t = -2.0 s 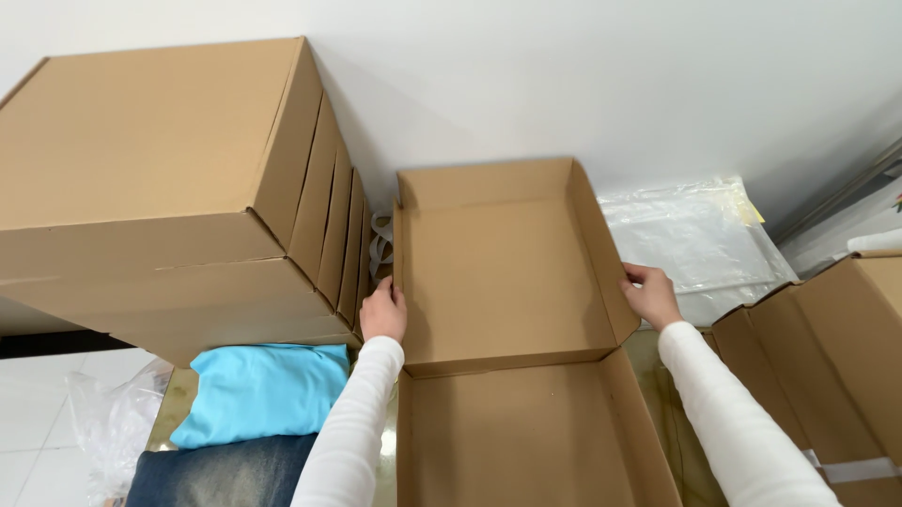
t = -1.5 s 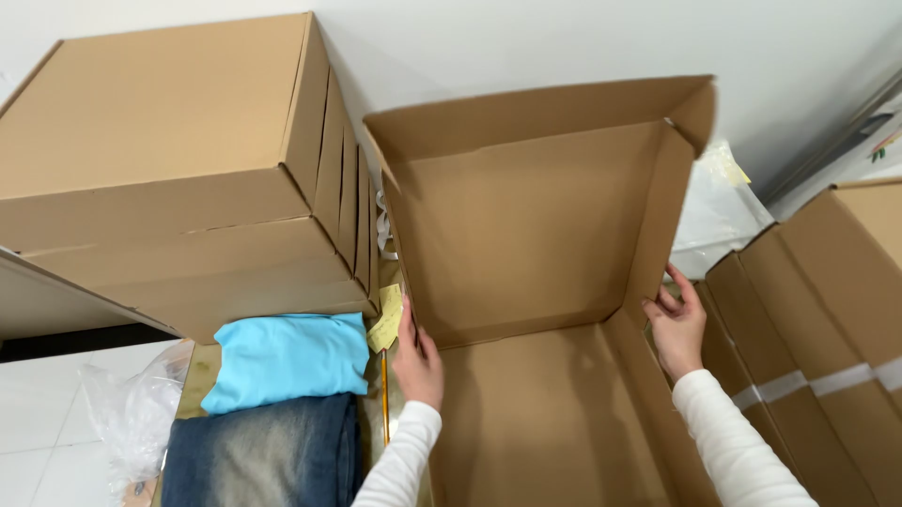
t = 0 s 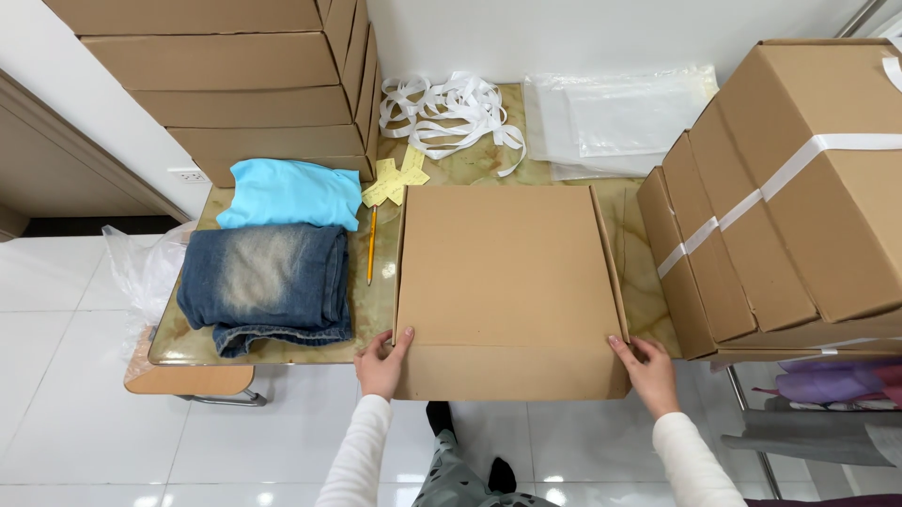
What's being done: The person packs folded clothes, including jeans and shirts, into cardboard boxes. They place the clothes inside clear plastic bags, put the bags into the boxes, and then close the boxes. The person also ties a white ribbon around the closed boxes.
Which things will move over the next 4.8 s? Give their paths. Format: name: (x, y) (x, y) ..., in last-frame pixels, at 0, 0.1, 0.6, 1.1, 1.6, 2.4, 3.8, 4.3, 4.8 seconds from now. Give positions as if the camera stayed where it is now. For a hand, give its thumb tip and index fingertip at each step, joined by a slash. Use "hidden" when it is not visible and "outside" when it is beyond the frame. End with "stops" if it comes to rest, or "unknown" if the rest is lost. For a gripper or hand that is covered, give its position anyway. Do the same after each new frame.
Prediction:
plain cardboard mailer box: (507, 289) (507, 289) (529, 249) (501, 242) (491, 251) (510, 284) (474, 67) outside outside
left hand: (410, 335)/(389, 334) (410, 333)/(390, 333) (334, 265)/(357, 248) (334, 219)/(329, 199) (327, 212)/(314, 178) (332, 308)/(329, 261) (287, 233)/(286, 205) outside outside
right hand: (610, 340)/(629, 338) (612, 338)/(629, 336) (732, 259)/(682, 248) (665, 196)/(656, 184) (651, 175)/(657, 153) (681, 280)/(669, 235) (637, 189)/(609, 182) outside outside

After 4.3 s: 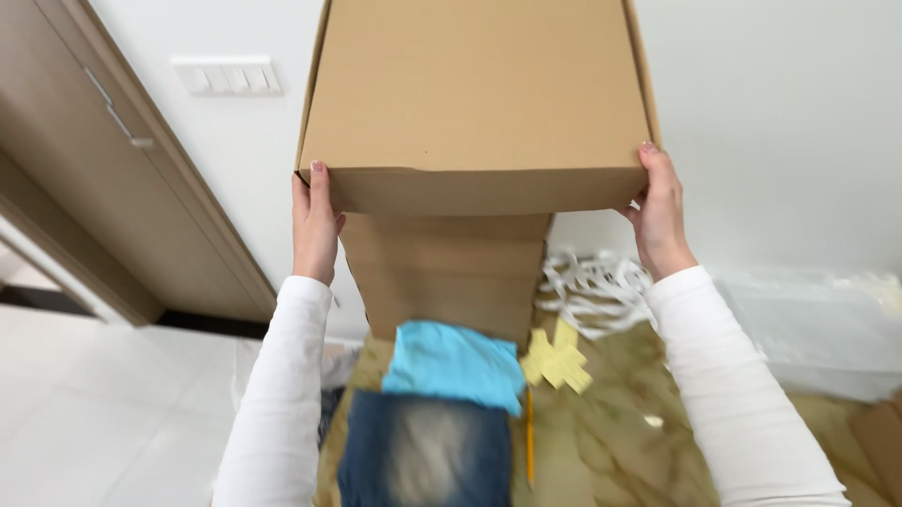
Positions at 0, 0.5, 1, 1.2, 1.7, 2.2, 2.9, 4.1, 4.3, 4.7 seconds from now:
plain cardboard mailer box: (476, 106) (421, 79) (427, 90) (420, 89) (627, 175) stops
left hand: (315, 163)/(317, 158) (312, 130)/(318, 128) (327, 145)/(326, 150) (311, 145)/(310, 145) (374, 207)/(315, 200) (747, 469)/(704, 415) outside outside outside outside
right hand: (653, 149)/(631, 144) (574, 137)/(563, 142) (569, 150)/(578, 143) (555, 158)/(574, 151) (583, 203)/(599, 185) outside outside outside outside outside

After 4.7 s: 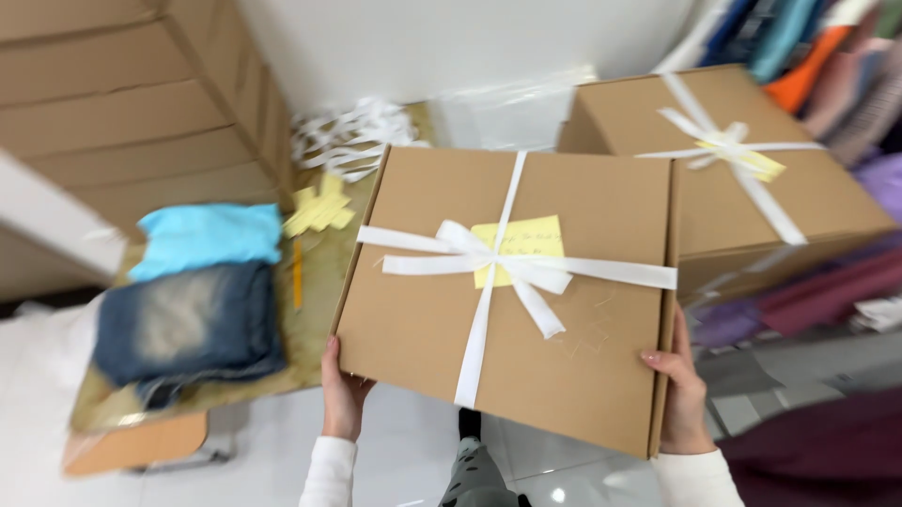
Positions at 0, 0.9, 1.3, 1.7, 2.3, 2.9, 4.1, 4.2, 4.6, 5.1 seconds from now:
cardboard gift box: (507, 293) (432, 293) (436, 267) (430, 276) stops
white ribbon: (496, 259) (412, 272) (421, 245) (404, 233) (409, 246) (393, 241) (354, 240) (348, 240) (394, 243) (407, 249)
yellow handwritten note: (519, 249) (411, 254) (414, 223) (384, 209) stops
left hand: (332, 338)/(358, 326) (317, 357)/(314, 349) (330, 314)/(328, 308) (376, 272)/(367, 259) (378, 285)/(371, 287) (250, 301)/(271, 297) (360, 260)/(369, 258) (327, 264)/(333, 260) (223, 367)/(227, 362) (331, 265)/(317, 260)
right hand: (650, 353)/(656, 289) (521, 277)/(523, 267) (524, 241)/(528, 248) (492, 229)/(496, 219) (471, 237)/(468, 233) (470, 239)/(467, 238) (393, 250)/(358, 226) (388, 253)/(362, 236) (426, 164)/(423, 170) (448, 205)/(460, 179)

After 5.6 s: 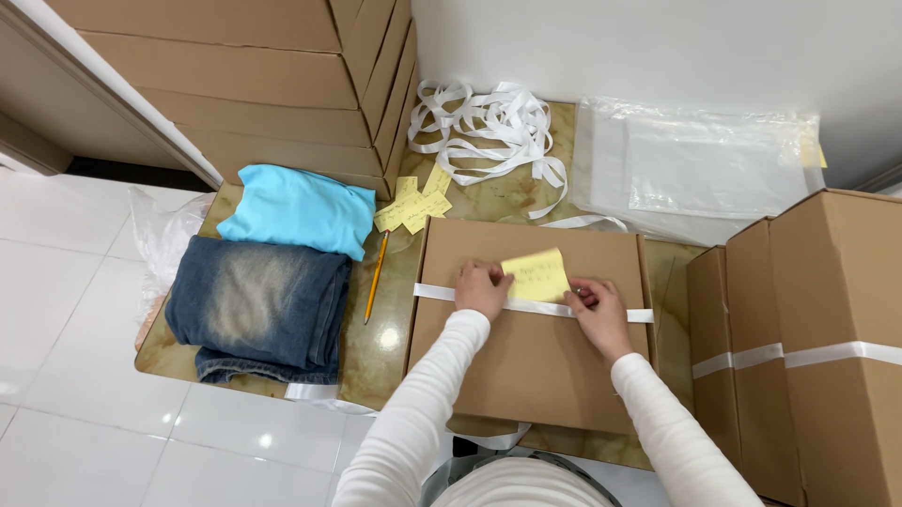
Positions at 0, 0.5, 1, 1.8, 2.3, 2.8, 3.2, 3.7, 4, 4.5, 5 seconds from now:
white ribbon: (536, 307) (536, 307) (536, 307) (517, 301) (522, 240) (584, 244) (602, 268) (655, 250) (497, 213) (478, 215) (538, 241)
yellow handwritten note: (536, 276) (407, 208) (409, 207) (401, 227) stops
left hand: (510, 276)/(499, 277) (380, 211)/(371, 214) (387, 219)/(373, 215) (481, 305)/(464, 317) (524, 248)/(529, 273) (561, 319)/(602, 330) (536, 258)/(536, 299) (707, 98)/(707, 179) (408, 101)/(431, 121) (581, 386)/(600, 338) (432, 230)/(439, 262)
right hand: (567, 295)/(571, 284) (555, 293)/(563, 290) (551, 286)/(568, 297) (560, 297)/(561, 306) (533, 248)/(525, 265) (680, 37)/(676, 48) (814, 161)/(772, 191) (511, 322)/(504, 298) (552, 279)/(560, 320) (506, 162)/(539, 193) (688, 170)/(685, 191)

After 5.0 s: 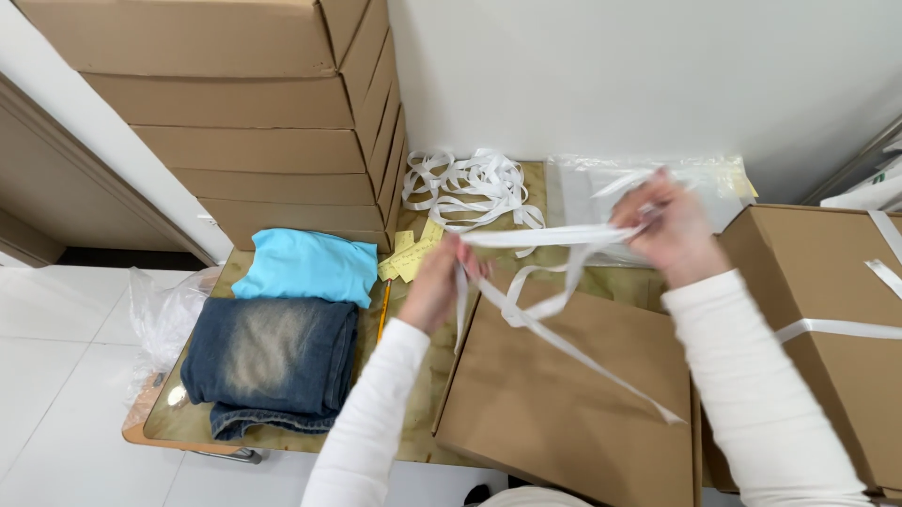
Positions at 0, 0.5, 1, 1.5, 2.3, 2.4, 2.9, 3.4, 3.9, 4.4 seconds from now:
cardboard gift box: (571, 387) (571, 387) (571, 387) (571, 387) (571, 387) (571, 387) (565, 386) (569, 383) (526, 339) (538, 337)
white ribbon: (543, 242) (525, 215) (496, 197) (473, 128) (490, 181) (472, 190) stops
left hand: (459, 238)/(467, 263) (509, 63)/(530, 56) (389, 205)/(404, 214) (443, 168)/(449, 167) (469, 176)/(449, 154) (474, 190)/(456, 167) (470, 340)/(454, 319) (458, 349)/(456, 337) (421, 353)/(420, 354) (432, 395)/(419, 380)
right hand: (649, 174)/(650, 188) (522, 298)/(508, 295) (537, 169)/(536, 176) (496, 71)/(499, 69) (537, 168)/(535, 168) (545, 184)/(539, 186) (615, 323)/(610, 314) (645, 353)/(647, 334) (641, 380)/(641, 390) (654, 388)/(655, 403)

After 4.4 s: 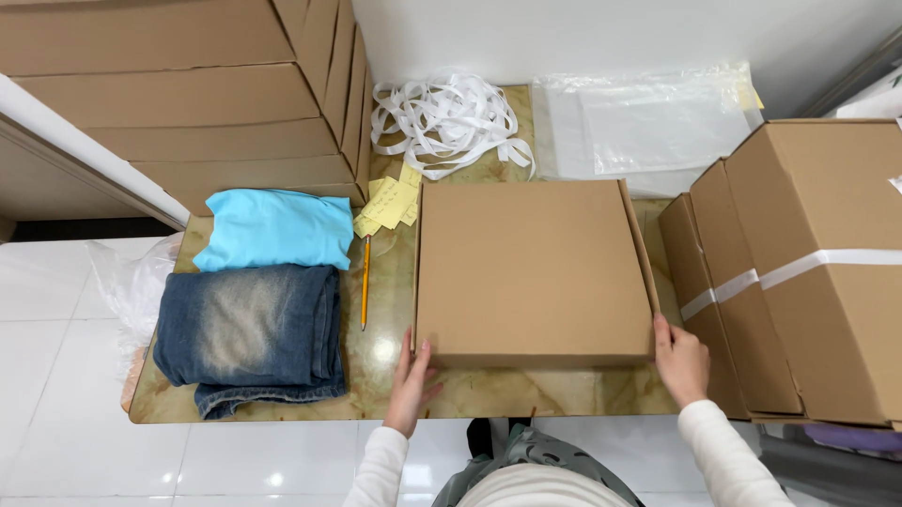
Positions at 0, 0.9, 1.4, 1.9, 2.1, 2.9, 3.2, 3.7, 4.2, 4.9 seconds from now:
cardboard gift box: (533, 275) (547, 291) (525, 201) (504, 200) (506, 205) (497, 211) stops
white garment in clear plastic bag: hidden hidden (490, 285) (490, 285) (500, 287) (521, 325) (519, 346) (493, 301) (530, 270) (530, 270)
empty clear plastic bag: hidden hidden (574, 302) (574, 302) (574, 302) (596, 308) (577, 334) (571, 264) (609, 329) (631, 248)
left hand: (423, 345)/(408, 330) (417, 346)/(429, 369) (378, 53)/(380, 56) (453, 206)/(447, 205) (478, 244)/(459, 246) (523, 321)/(511, 298) (518, 342)/(503, 329) (439, 278)/(454, 274) (480, 210)/(480, 200) (562, 248)/(546, 264)
right hand: (657, 318)/(656, 332) (654, 301)/(649, 298) (623, 298)/(627, 272) (620, 298)/(625, 273) (622, 299)/(627, 273) (622, 276)/(627, 249) (523, 308)/(517, 296) (588, 246)/(576, 252) (650, 348)/(633, 346) (719, 284)/(714, 288)

